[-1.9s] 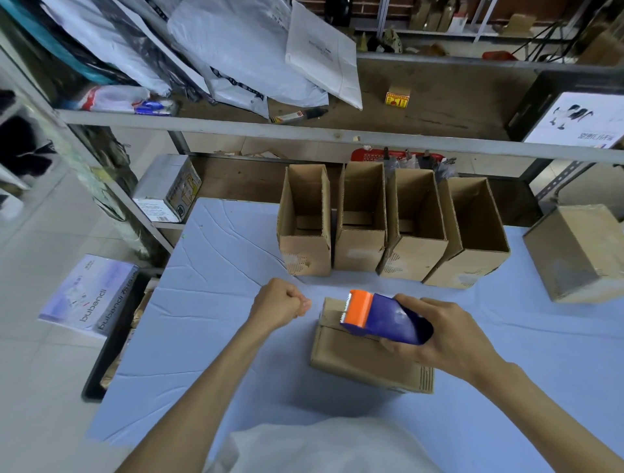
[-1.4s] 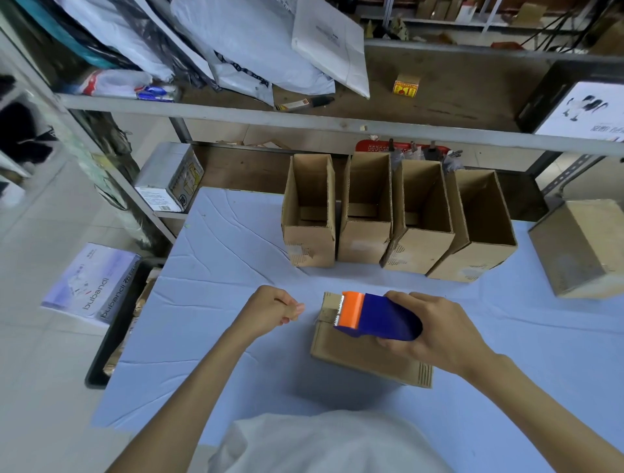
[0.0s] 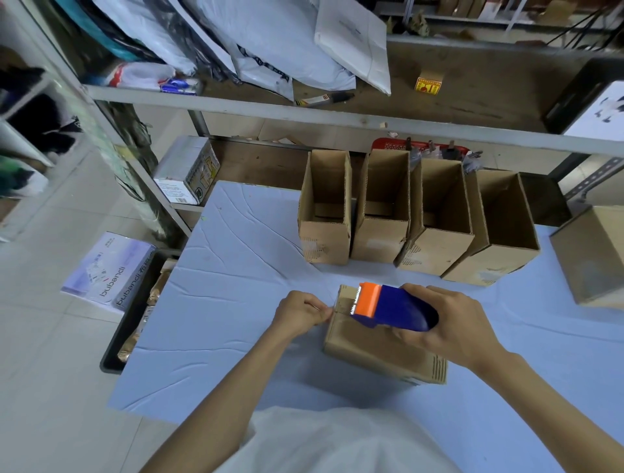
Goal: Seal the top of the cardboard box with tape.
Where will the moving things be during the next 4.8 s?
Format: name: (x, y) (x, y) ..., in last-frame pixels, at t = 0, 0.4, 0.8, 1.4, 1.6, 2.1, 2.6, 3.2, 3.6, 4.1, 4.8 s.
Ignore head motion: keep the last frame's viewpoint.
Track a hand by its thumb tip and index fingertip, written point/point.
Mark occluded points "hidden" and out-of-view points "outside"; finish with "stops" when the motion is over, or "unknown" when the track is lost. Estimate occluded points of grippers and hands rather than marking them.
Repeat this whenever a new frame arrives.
blue and orange tape dispenser: (392, 307) (393, 304) (394, 303) (393, 307) (395, 314) (392, 313) (378, 315) (360, 314) (374, 316) (420, 326) (396, 324)
closed brown cardboard box: (385, 344) (385, 344) (387, 343) (389, 345) (390, 347) (391, 346) (381, 343) (364, 342) (370, 344) (372, 337) (356, 334)
left hand: (334, 309)/(326, 311) (334, 306)/(321, 304) (353, 327)/(344, 288) (361, 332)/(349, 282) (362, 333)/(352, 282) (353, 303)/(350, 282) (339, 305)/(328, 283) (322, 298)/(310, 297) (326, 301)/(318, 300) (331, 301)/(321, 300) (323, 308)/(299, 284)
right hand: (392, 332)/(400, 284) (391, 331)/(401, 282) (389, 328)/(401, 279) (392, 334)/(396, 288) (401, 334)/(397, 294) (399, 331)/(400, 296) (384, 331)/(380, 294) (352, 326)/(353, 276) (368, 331)/(367, 280) (417, 344)/(414, 291) (389, 337)/(392, 291)

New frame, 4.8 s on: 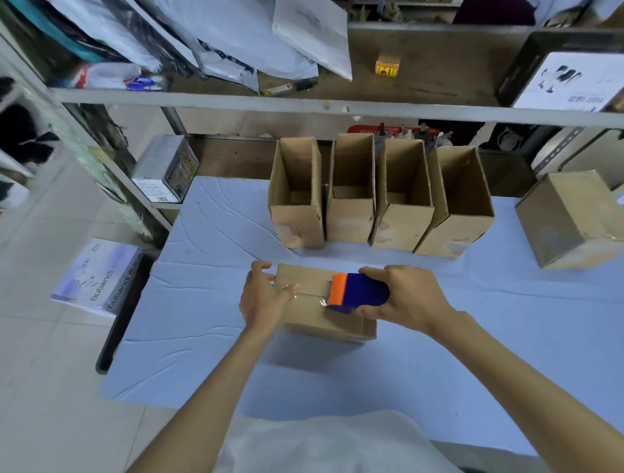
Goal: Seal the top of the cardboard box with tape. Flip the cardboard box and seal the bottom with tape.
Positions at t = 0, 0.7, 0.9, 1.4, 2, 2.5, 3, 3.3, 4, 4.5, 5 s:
blue and orange tape dispenser: (360, 292) (403, 299) (410, 303) (418, 308) (370, 294) (406, 296) (382, 301) (365, 295) (379, 287) (396, 291) (406, 296)
closed brown cardboard box: (324, 303) (336, 303) (338, 306) (340, 305) (293, 297) (294, 294) (295, 290) (295, 289) stops
left hand: (296, 285)/(272, 265) (329, 292)/(335, 278) (330, 294)/(337, 279) (327, 293)/(336, 278) (309, 294)/(325, 280) (325, 291)/(333, 282) (325, 292)/(333, 285) (325, 293)/(332, 287) (322, 293)/(331, 288) (327, 284)/(335, 271) (330, 280)/(324, 259)
right hand: (353, 303)/(357, 262) (397, 314)/(396, 268) (405, 320)/(405, 272) (412, 325)/(412, 276) (364, 308)/(368, 264) (404, 313)/(403, 272) (375, 316)/(380, 291) (362, 309)/(372, 290) (372, 304)/(380, 272) (405, 318)/(398, 288) (328, 285)/(323, 289)

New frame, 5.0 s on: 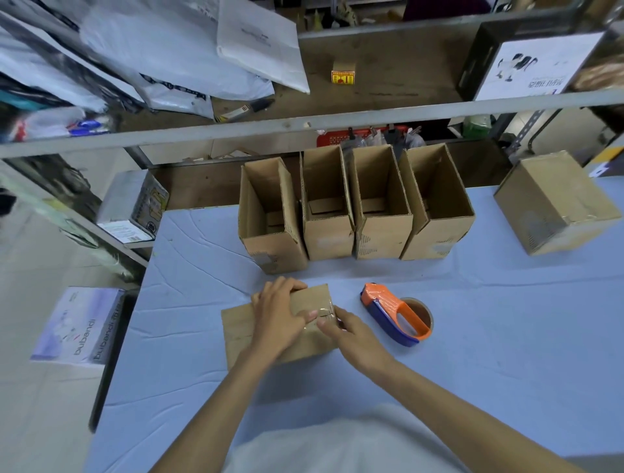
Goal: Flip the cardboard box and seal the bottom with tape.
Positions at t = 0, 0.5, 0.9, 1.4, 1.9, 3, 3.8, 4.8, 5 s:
blue and orange tape dispenser: (397, 315) (397, 315) (397, 315) (397, 315) (386, 308) (360, 296) (351, 308) (388, 327) (429, 352)
closed brown cardboard box: (280, 327) (286, 336) (290, 336) (303, 345) (309, 356) (296, 358) stops
left hand: (316, 309)/(307, 288) (313, 319)/(292, 270) (334, 322)/(290, 269) (331, 317)/(285, 279) (345, 339)/(315, 285) (325, 295)/(337, 286) (314, 304)/(326, 299) (332, 312)/(347, 315) (330, 314)/(335, 314)
right hand: (314, 319)/(311, 320) (337, 332)/(323, 298) (343, 315)/(332, 300) (341, 310)/(339, 302) (391, 330)/(400, 314) (374, 311)/(367, 283) (355, 333)/(359, 296) (385, 351)/(396, 321) (427, 377)/(433, 344)

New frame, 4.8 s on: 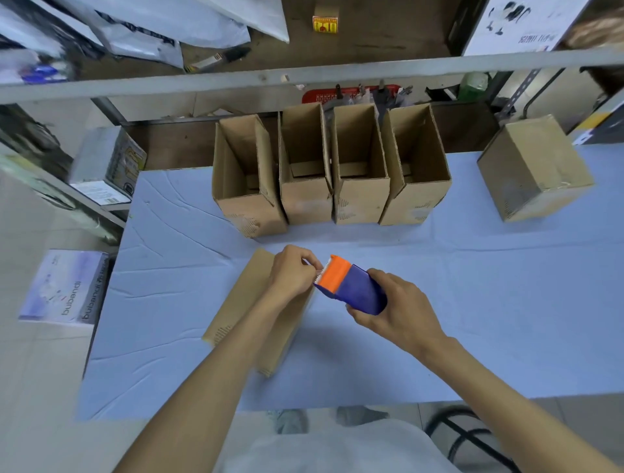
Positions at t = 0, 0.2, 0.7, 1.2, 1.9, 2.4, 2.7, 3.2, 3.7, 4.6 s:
blue and orange tape dispenser: (352, 286) (390, 309) (382, 298) (375, 301) (372, 292) (371, 292) (372, 292) (373, 293) (368, 297) (341, 261)
closed brown cardboard box: (261, 312) (261, 312) (261, 312) (261, 312) (261, 312) (261, 312) (261, 312) (261, 312) (265, 313) (280, 303)
left hand: (305, 274)/(318, 276) (303, 275)/(307, 275) (302, 268)/(302, 266) (304, 274)/(292, 248) (311, 267)/(294, 243) (316, 272)/(296, 244) (314, 274)/(286, 236) (316, 274)/(284, 227) (323, 299)/(269, 245) (326, 290)/(304, 246)
right hand: (351, 309)/(364, 282) (388, 331)/(398, 302) (381, 322)/(391, 297) (377, 322)/(389, 300) (376, 314)/(386, 291) (375, 316)/(385, 291) (376, 316)/(386, 291) (375, 315)/(386, 291) (368, 316)/(380, 288) (344, 278)/(355, 256)

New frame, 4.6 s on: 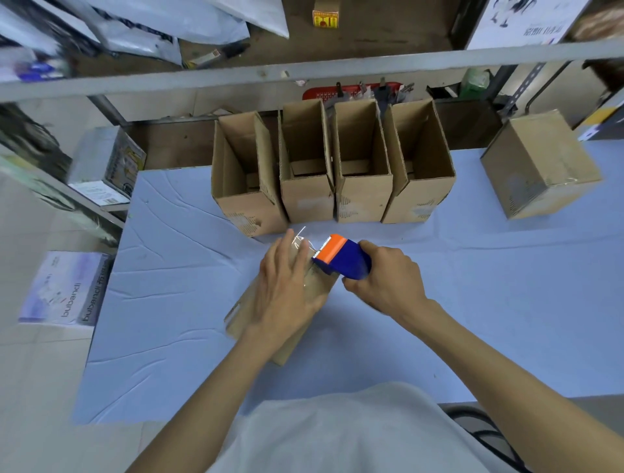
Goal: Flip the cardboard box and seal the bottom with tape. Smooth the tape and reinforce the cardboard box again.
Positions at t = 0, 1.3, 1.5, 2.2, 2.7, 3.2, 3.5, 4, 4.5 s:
blue and orange tape dispenser: (344, 257) (341, 277) (360, 288) (344, 281) (369, 279) (319, 288) stops
closed brown cardboard box: (281, 302) (268, 287) (268, 287) (273, 291) (272, 288) (285, 276) (292, 269) (302, 270) (301, 272)
left hand: (328, 289)/(305, 244) (304, 288)/(288, 229) (305, 286)/(290, 227) (310, 299)/(299, 238) (310, 293)/(295, 237) (319, 265)/(259, 214) (299, 246)/(259, 215) (275, 234)/(268, 228) (277, 235)/(275, 235)
right hand: (346, 277)/(357, 254) (356, 292)/(352, 249) (371, 297)/(366, 259) (347, 293)/(345, 269) (376, 306)/(353, 263) (334, 255)/(343, 225) (313, 244)/(321, 224) (323, 243)/(333, 224) (320, 234)/(329, 230)

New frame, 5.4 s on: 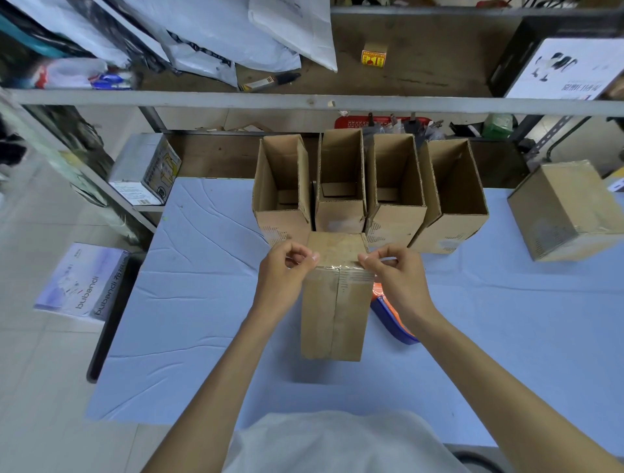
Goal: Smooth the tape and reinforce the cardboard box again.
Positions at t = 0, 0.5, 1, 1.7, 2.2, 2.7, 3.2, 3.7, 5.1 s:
blue and orange tape dispenser: (394, 318) (394, 318) (394, 318) (394, 318) (394, 318) (394, 318) (394, 318) (400, 329) (426, 320)
closed brown cardboard box: (335, 296) (335, 297) (338, 298) (336, 301) (331, 302) (306, 297) (314, 305) (314, 303) (320, 320)
left hand: (316, 252)/(311, 253) (319, 251)/(311, 243) (319, 250)/(322, 239) (331, 269)/(316, 242) (325, 308)/(287, 240) (297, 275)/(273, 267) (306, 305)/(282, 276) (301, 302)/(282, 281) (342, 254)/(344, 257)
right hand: (359, 253)/(366, 261) (337, 260)/(362, 253) (369, 266)/(367, 256) (357, 272)/(359, 263) (372, 265)/(358, 269) (343, 269)/(345, 271) (344, 295)/(339, 289) (392, 324)/(402, 311) (381, 306)/(377, 272)

